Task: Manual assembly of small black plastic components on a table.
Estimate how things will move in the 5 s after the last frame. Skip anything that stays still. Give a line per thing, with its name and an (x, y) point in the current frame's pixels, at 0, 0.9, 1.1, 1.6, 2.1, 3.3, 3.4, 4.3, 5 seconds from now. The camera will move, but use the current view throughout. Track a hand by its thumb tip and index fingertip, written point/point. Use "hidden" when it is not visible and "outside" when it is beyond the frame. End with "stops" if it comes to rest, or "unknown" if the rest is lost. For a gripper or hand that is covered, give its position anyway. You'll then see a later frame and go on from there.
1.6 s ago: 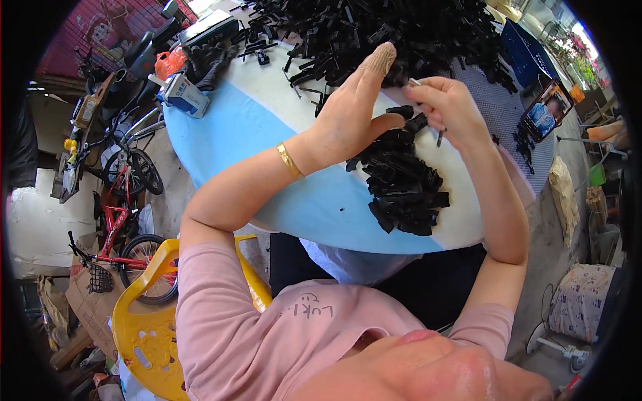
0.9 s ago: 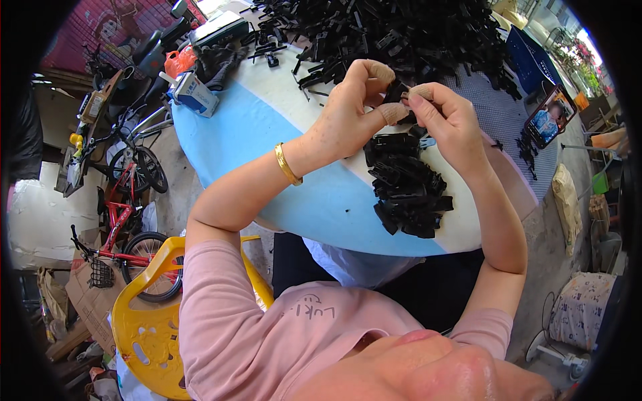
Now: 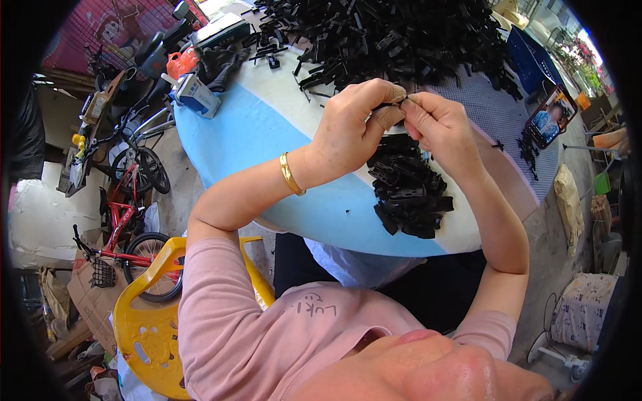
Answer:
small metal snips with blue handle: (423, 119) (429, 109) (428, 132) (424, 135) hidden (431, 132) (432, 132) hidden (416, 116)
black plastic part: (391, 103) (405, 109) (397, 100) (393, 96) (391, 99) (389, 85) (389, 85) (418, 193) (403, 186)
black plastic part: hidden hidden hidden hidden hidden hidden hidden (383, 83) (397, 99)
left hand: (398, 113)/(395, 94) (406, 125)/(415, 89) (402, 121)/(410, 84) (397, 112)/(401, 78) (395, 110)/(400, 85) (387, 99)/(394, 72) (383, 99)/(391, 72) (405, 205)/(442, 188) (397, 107)/(406, 85)
right hand: (404, 102)/(397, 113) (404, 115)/(414, 103) (409, 101)/(409, 102) (411, 108)/(402, 106) (405, 107)/(396, 110) (421, 93)/(409, 90) (424, 92)/(412, 88) (401, 84)/(393, 66) (414, 109)/(408, 88)

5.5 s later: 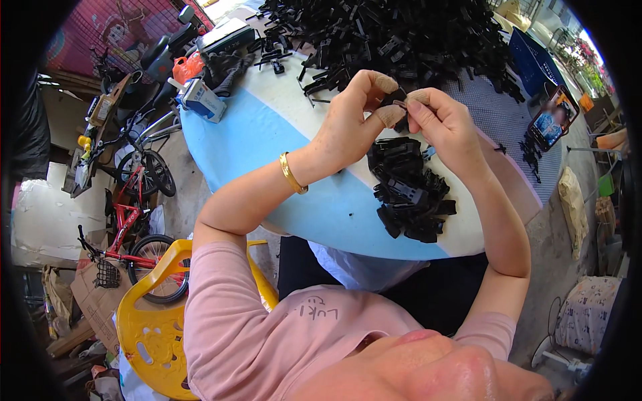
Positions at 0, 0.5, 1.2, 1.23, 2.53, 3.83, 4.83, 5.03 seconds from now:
small metal snips with blue handle: (423, 135) (425, 127) (427, 115) (428, 115) (435, 151) (436, 124) (436, 140) (440, 137)
black plastic part: (395, 98) (391, 106) (404, 106) (405, 106) (375, 144) hidden hidden hidden
black plastic part: hidden hidden hidden hidden (337, 117) (405, 95) (402, 92) (406, 103)
left hand: (399, 113)/(389, 89) (395, 113)/(389, 99) (401, 118)/(414, 90) (404, 124)/(415, 91) (348, 122)/(349, 100) (413, 118)/(416, 73) (407, 107)/(407, 74) (407, 113)/(415, 67)
right hand: (412, 104)/(403, 106) (406, 107)/(399, 113) (408, 118)/(411, 109) (407, 118)/(410, 109) (413, 108)/(410, 110) (414, 100)/(414, 96) (419, 95)/(411, 97) (411, 110)/(415, 96)

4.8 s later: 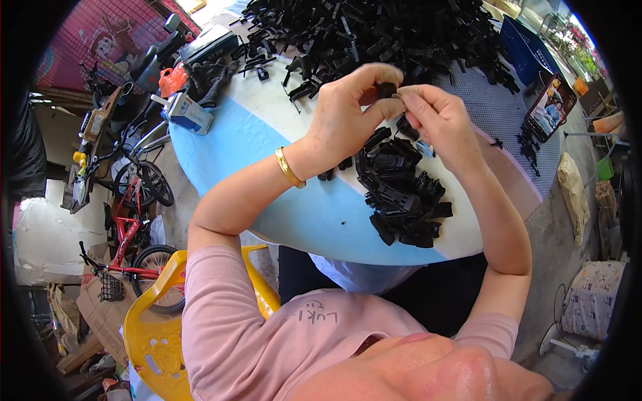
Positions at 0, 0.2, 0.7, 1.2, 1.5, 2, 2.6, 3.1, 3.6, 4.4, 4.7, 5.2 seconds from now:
small metal snips with blue handle: (425, 140) (430, 138) (441, 130) (428, 128) (419, 137) (430, 132) hidden hidden (420, 146) (443, 139) (427, 152) (424, 146)
black plastic part: (386, 91) (390, 103) (405, 109) (395, 94) (389, 96) (386, 100) hidden hidden hidden hidden hidden hidden
black plastic part: hidden hidden hidden hidden hidden hidden (383, 112) (377, 107) (380, 100) (404, 105) (401, 133) (390, 102)
left hand: (393, 107)/(390, 72) (393, 114)/(397, 64) (381, 116)/(405, 97) (391, 107)/(386, 97) (393, 111)/(389, 88) (392, 113)/(388, 92) (381, 105)/(391, 107) (381, 112)/(393, 90) (395, 117)/(385, 96) (390, 136)/(390, 70) (376, 147)/(404, 127) (391, 116)/(384, 99)
right hand: (404, 94)/(396, 97) (397, 111)/(400, 95) (426, 95)/(412, 89) (418, 95)/(411, 94) (406, 104)/(403, 110) (411, 116)/(411, 116) (410, 125)/(404, 114) (411, 106)/(415, 92) (404, 109)/(389, 106) (418, 109)/(417, 97) (420, 127)/(409, 115) (410, 104)/(405, 107)

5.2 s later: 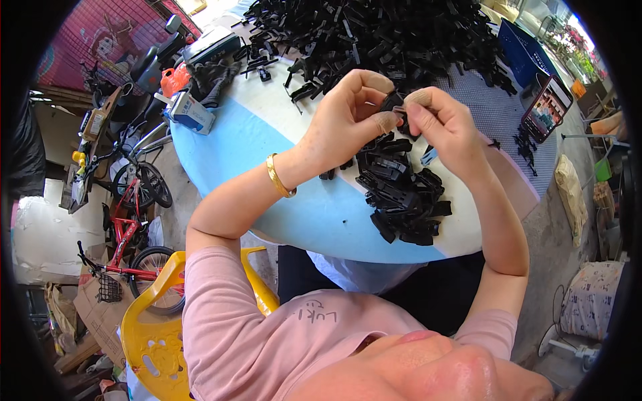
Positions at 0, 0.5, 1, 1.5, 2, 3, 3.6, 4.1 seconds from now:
small metal snips with blue handle: (425, 145) (418, 145) (444, 128) (434, 112) (430, 139) hidden (439, 132) (434, 128)
black plastic part: (392, 103) (384, 109) (378, 138) (378, 138) hidden hidden hidden hidden
black plastic part: hidden hidden (392, 97) (400, 100) (405, 98) (388, 99) (413, 95) (402, 93)
left hand: (394, 116)/(387, 99) (390, 119)/(388, 101) (396, 116)/(396, 96) (397, 99)/(397, 85) (409, 132)/(414, 76) (402, 113)/(395, 94) (400, 123)/(406, 74) (400, 103)/(391, 99)
right hand: (413, 105)/(407, 108) (403, 110)/(400, 119) (420, 95)/(421, 91) (410, 112)/(407, 98) (402, 108)/(410, 106) (407, 105)/(396, 106) (430, 94)/(425, 78) (426, 93)/(417, 90)

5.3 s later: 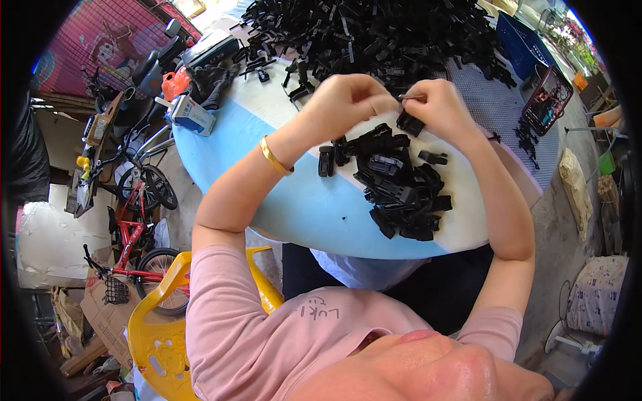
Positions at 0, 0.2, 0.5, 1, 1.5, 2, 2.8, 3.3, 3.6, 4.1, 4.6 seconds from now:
small metal snips with blue handle: (415, 98) (437, 116) (417, 106) (416, 131) (419, 132) (429, 119) (432, 123) (424, 134) (424, 141) (440, 88) (428, 114)
black plastic part: hidden hidden (379, 80) (385, 94) (387, 89) (388, 94) (399, 93) (393, 92) (388, 98) hidden hidden
left hand: (392, 108)/(386, 102) (379, 79)/(385, 89) (368, 75)/(385, 56) (401, 115)/(391, 82) (395, 106)/(391, 83) (400, 111)/(387, 65) (397, 106)/(389, 101) (398, 106)/(394, 88) (392, 110)/(391, 84) (369, 91)/(383, 85) (401, 82)/(394, 58)
right hand: (408, 104)/(412, 98) (412, 93)/(409, 90) (393, 109)/(393, 106) (399, 98)/(393, 99) (402, 99)/(391, 99) (409, 98)/(407, 85) (416, 94)/(408, 80) (409, 101)/(405, 105) (406, 95)/(401, 103) (422, 84)/(423, 83) (403, 106)/(410, 97)

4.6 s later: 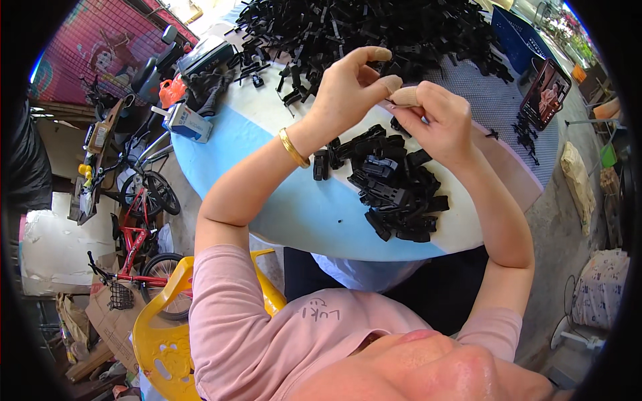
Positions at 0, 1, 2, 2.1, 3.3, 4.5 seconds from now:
small metal snips with blue handle: (419, 113) (418, 126) (426, 132) (426, 132) (446, 101) (422, 102)
black plastic part: (383, 90) (389, 86) (388, 81) (389, 81) (388, 124) (388, 124)
left hand: (392, 82)/(384, 58) (395, 98)/(389, 77) (399, 101)/(399, 76) (399, 99)/(398, 75) (388, 74)/(390, 63) (406, 88)/(397, 60)
right hand: (394, 107)/(400, 97) (402, 90)/(397, 101) (409, 88)/(404, 89) (409, 88)/(402, 89) (424, 79)/(421, 66) (418, 80)/(410, 83)

